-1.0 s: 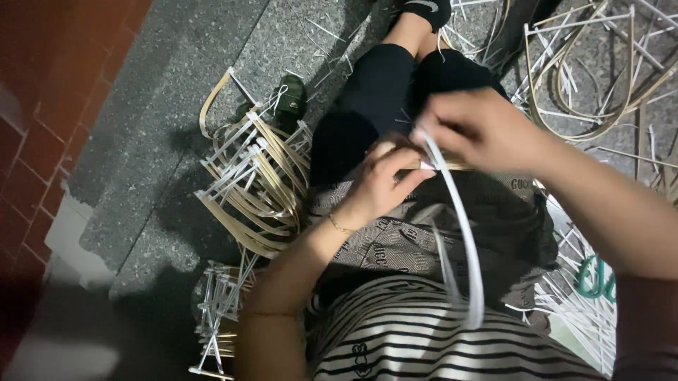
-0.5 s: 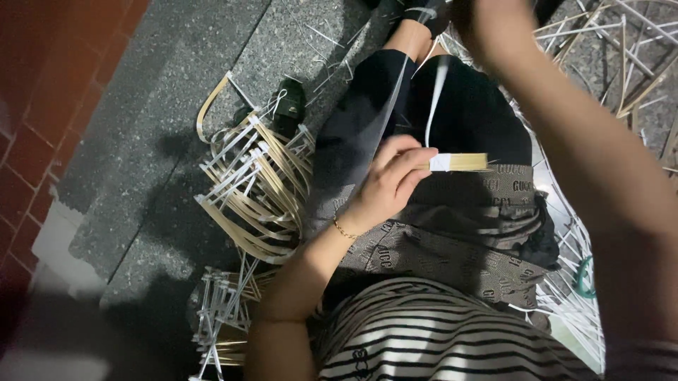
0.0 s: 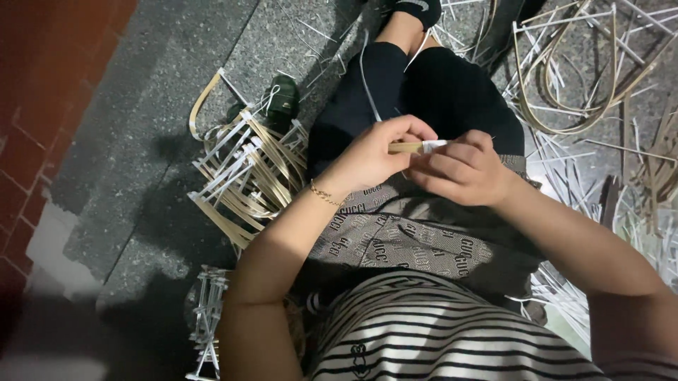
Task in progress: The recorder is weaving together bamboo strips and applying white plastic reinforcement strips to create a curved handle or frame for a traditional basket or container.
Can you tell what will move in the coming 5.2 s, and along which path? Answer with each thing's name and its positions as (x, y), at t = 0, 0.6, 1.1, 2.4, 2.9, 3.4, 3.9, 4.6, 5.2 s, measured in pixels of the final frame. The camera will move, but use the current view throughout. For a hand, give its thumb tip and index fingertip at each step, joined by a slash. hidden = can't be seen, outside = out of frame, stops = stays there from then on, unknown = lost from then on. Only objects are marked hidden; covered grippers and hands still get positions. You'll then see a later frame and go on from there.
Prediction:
curved bamboo strip bundle with white wrapping: (426, 147) (432, 159) (427, 158) (438, 151) (420, 154) stops
long white plastic strip: (370, 95) (520, 173) (471, 102) (516, 129) (621, 105) (595, 107) (567, 109) (626, 88) (585, 164)
left hand: (412, 156)/(428, 140) (425, 175)/(428, 152) (420, 167)/(432, 144) (436, 159)/(437, 141) (434, 166)/(419, 143) (438, 164)/(417, 143) stops
right hand: (425, 172)/(409, 173) (462, 132)/(460, 134) (513, 63)/(517, 81) unknown

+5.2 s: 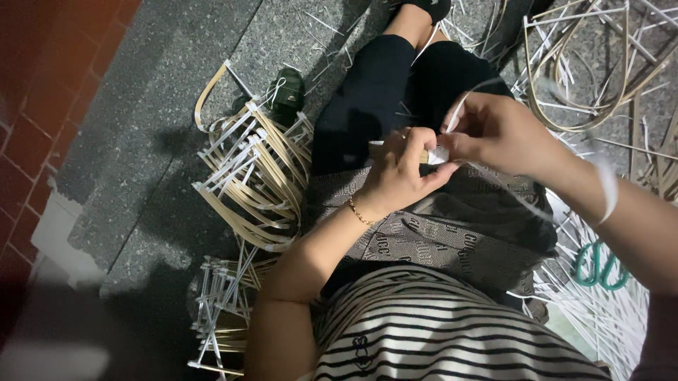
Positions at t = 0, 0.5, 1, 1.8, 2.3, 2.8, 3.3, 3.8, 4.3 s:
curved bamboo strip bundle with white wrapping: (432, 156) (432, 156) (431, 156) (444, 137) (448, 145) stops
long white plastic strip: (601, 169) (602, 169) (582, 60) (436, 95) (434, 134) (439, 125) (436, 134) (450, 221) (487, 162)
left hand: (454, 165)/(431, 144) (454, 166)/(430, 145) (452, 163)/(429, 140) (437, 139)/(414, 117) (439, 141)/(415, 122) (438, 143)/(418, 118) (441, 144)/(418, 121) (433, 135)/(412, 116) (435, 137)/(417, 118)
right hand: (447, 142)/(449, 133) (446, 144)/(449, 138) (448, 144)/(446, 136) (497, 187)/(496, 170) (456, 104)/(449, 80) (416, 74)/(446, 97) (457, 131)/(469, 132) (480, 310)/(478, 288) (438, 179)/(437, 170)

